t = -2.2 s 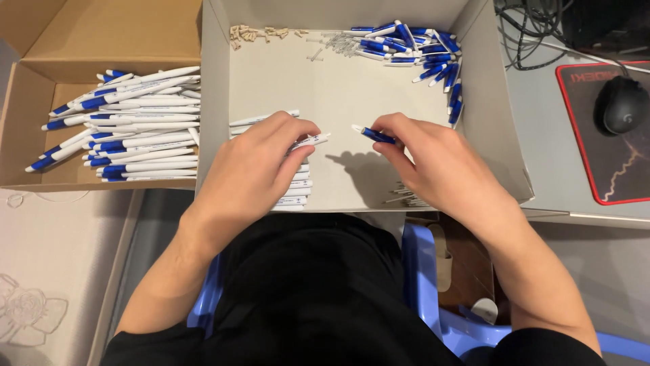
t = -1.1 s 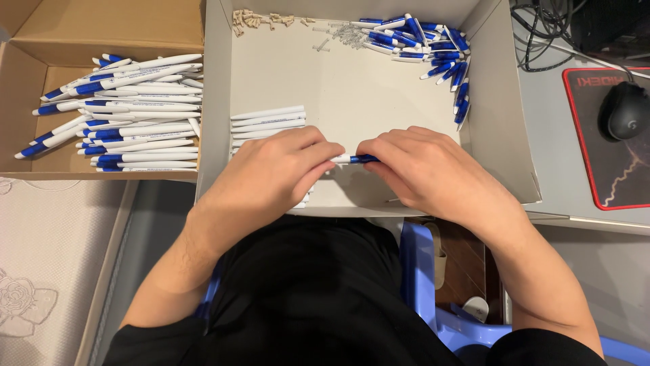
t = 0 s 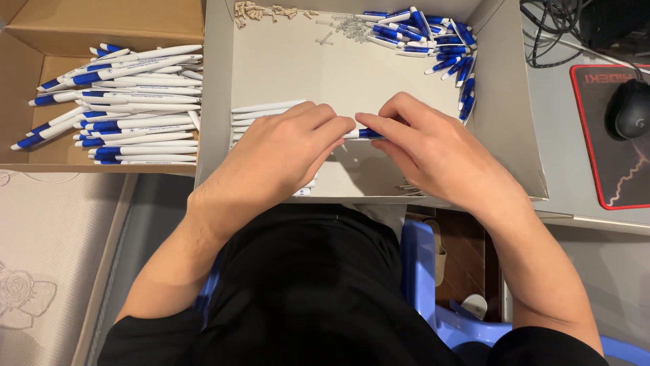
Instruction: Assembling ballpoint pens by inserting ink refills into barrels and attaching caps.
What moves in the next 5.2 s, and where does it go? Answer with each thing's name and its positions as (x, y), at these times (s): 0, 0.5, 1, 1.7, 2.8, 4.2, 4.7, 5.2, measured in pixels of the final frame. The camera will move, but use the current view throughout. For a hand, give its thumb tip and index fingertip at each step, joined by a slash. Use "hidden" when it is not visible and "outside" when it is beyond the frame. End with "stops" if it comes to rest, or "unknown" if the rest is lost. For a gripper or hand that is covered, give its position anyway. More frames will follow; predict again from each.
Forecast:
white pen barrel with refill: (315, 137) (316, 140) (316, 147) (317, 151) (314, 148) stops
blue pen grip cap: (373, 133) (373, 134) (375, 141) (373, 146) (372, 143) (367, 149) stops
left hand: (335, 142)/(343, 133) (334, 152)/(344, 146) (319, 158)/(359, 139) (347, 163)/(346, 156) (342, 157)/(346, 152) (349, 167)/(342, 159) (349, 166)/(358, 143) (344, 165)/(346, 155)
right hand: (383, 141)/(357, 112) (376, 142)/(376, 131) (371, 148)/(374, 134) (375, 147)/(379, 148) (372, 156)/(368, 135) (371, 151)/(392, 157) (371, 150)/(380, 145) (367, 158)/(371, 136)

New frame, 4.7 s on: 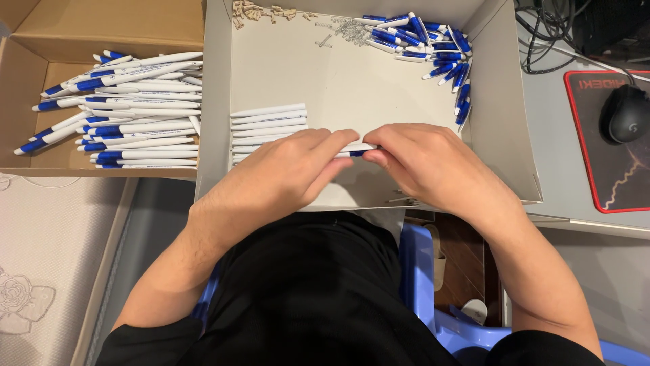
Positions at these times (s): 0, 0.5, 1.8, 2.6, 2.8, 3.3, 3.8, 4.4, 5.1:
left hand: (347, 169)/(356, 147) (342, 169)/(344, 159) (343, 179)/(339, 166) (343, 176)/(353, 161) (342, 173)/(347, 161) (347, 181)/(339, 167) (349, 181)/(350, 154) (345, 179)/(333, 170) (344, 170)/(347, 159)
right hand: (369, 154)/(378, 149) (365, 162)/(369, 141) (364, 158)/(383, 162) (366, 155)/(385, 164) (359, 171)/(366, 146) (369, 157)/(390, 166) (365, 159)/(379, 155) (365, 160)/(384, 164) (367, 157)/(389, 161)

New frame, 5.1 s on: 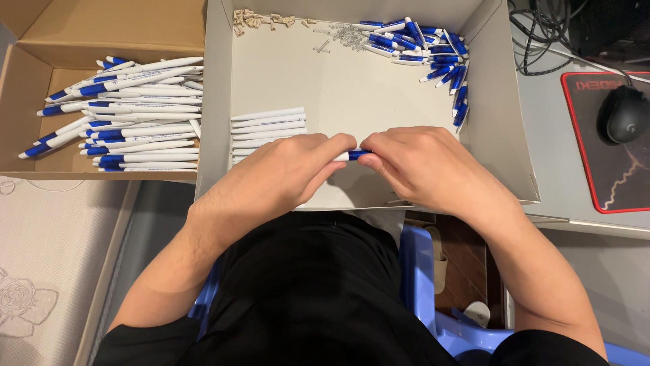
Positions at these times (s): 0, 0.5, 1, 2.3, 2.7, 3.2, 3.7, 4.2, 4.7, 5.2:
white pen barrel with refill: (310, 160) (313, 157) (302, 130) (142, 122) hidden hidden hidden hidden hidden hidden
blue pen grip cap: (365, 155) (368, 153) (357, 127) (101, 108) hidden hidden hidden hidden hidden hidden
thin white ink refill: hidden hidden hidden hidden hidden hidden hidden (435, 129) (401, 98) (392, 121)
small metal spring: (323, 47) (323, 47) (323, 47) (323, 47) (323, 47) (328, 59) (333, 72) (338, 86) (341, 123) (349, 121)
left hand: (342, 171)/(344, 160) (342, 170)/(343, 159) (336, 137)/(338, 121) (133, 105)/(129, 105) (213, 38)/(213, 41) (311, 53)/(313, 50) (315, 49)/(321, 53) (330, 85)/(341, 88) (329, 118)/(325, 129) (327, 122)/(328, 129)
right hand: (364, 158)/(386, 162) (363, 156)/(396, 163) (361, 167)/(370, 144) (417, 176)/(420, 174) (426, 176)/(426, 184) (429, 174)/(427, 186) (431, 177)/(432, 180) (416, 130)/(418, 127) (392, 101)/(378, 99) (376, 120)/(368, 124)

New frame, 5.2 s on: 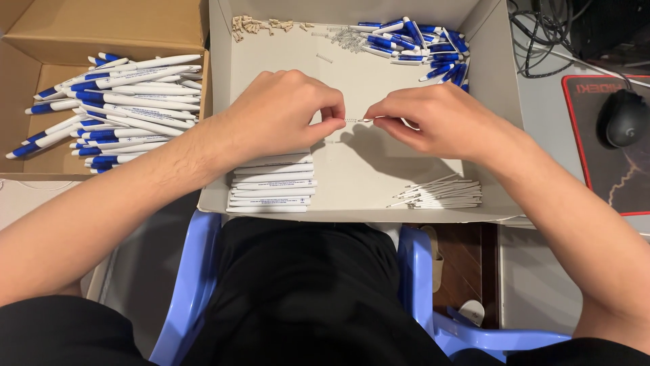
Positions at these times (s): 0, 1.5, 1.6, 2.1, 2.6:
thin white ink refill: (396, 120) (406, 102) (404, 105) (401, 104) (401, 100)
small metal spring: (352, 120) (378, 105) (377, 107) (376, 104) (375, 102)
empty white pen barrel: (268, 113) (268, 113) (268, 113) (288, 91) (326, 106)
left hand: (329, 120)/(330, 128) (274, 72)/(276, 74) (275, 94)/(274, 102) (297, 85)/(300, 82) (333, 108)/(342, 102)
right hand: (379, 119)/(371, 122) (390, 109)/(390, 111) (391, 109)/(390, 111) (385, 111)/(386, 105) (387, 105)/(382, 103)

